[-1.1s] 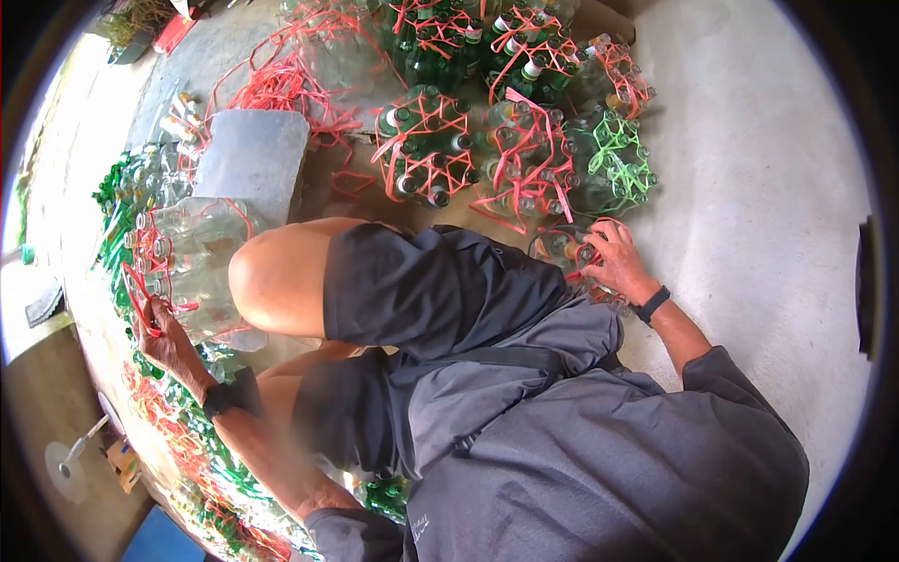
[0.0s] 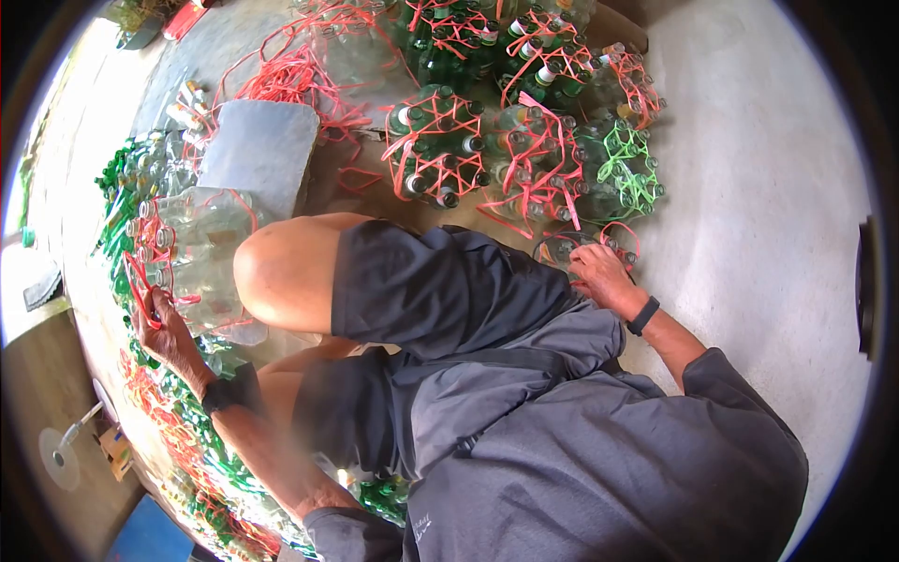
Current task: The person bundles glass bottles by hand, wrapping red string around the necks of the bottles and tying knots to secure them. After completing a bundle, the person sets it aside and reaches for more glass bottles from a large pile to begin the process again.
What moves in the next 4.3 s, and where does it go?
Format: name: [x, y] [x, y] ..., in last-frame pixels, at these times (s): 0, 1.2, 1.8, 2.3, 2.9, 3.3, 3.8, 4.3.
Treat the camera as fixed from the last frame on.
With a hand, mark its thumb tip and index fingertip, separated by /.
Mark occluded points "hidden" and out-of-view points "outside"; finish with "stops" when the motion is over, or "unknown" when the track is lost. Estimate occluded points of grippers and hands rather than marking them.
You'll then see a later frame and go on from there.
bundle of clear glass bottles tied with red string: [201, 259] [202, 260] [196, 269] [203, 279] stops
left hand: [154, 292]/[152, 287] [153, 302]/[143, 295] [143, 332]/[138, 322] [123, 386]/[119, 377] [339, 417]/[341, 410] [408, 404]/[413, 398] [400, 398]/[403, 395] [381, 396]/[387, 392]
right hand: [578, 288]/[572, 270] [578, 257]/[566, 250] [537, 243]/[514, 229] [505, 231]/[474, 219] [375, 229]/[330, 212] [354, 228]/[319, 205] [356, 218]/[322, 193] [359, 209]/[328, 179]

